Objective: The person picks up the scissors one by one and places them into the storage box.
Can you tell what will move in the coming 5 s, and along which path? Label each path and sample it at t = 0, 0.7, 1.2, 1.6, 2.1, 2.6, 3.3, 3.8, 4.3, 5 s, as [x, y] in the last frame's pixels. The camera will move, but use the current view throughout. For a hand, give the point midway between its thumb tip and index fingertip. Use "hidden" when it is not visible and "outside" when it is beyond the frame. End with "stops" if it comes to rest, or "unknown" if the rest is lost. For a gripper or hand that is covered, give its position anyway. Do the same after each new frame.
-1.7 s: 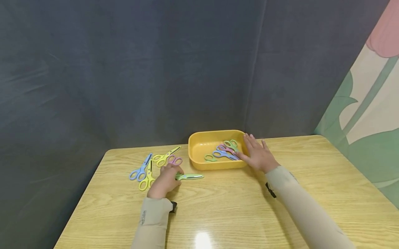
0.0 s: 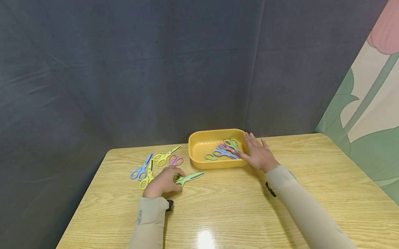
light green scissors: [188, 178] [190, 178] [192, 176] [193, 173] [196, 166] [199, 159] [204, 147] [209, 142] [214, 142] [213, 147]
left hand: [187, 184] [189, 183] [190, 181] [192, 178] [196, 170] [198, 164] [205, 152] [210, 147] [217, 148] [215, 155]

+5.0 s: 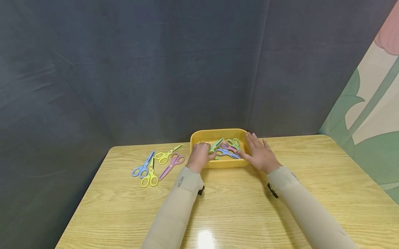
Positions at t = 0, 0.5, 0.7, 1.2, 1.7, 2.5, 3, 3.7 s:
left hand: [217, 155] [217, 156] [218, 156] [218, 156] [216, 154] [217, 151] [218, 145] unknown

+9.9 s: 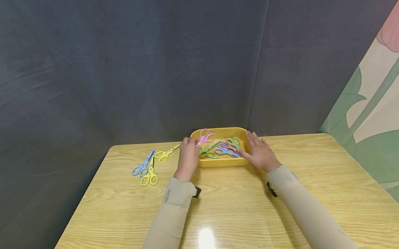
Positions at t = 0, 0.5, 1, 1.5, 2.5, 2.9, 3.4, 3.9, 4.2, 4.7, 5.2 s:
pink scissors: [203, 140] [210, 137] [215, 138] [211, 140] [212, 145] stops
left hand: [204, 143] [212, 140] [215, 141] [212, 144] [209, 147] [210, 147] [212, 149] [212, 149] [212, 148] [214, 144] unknown

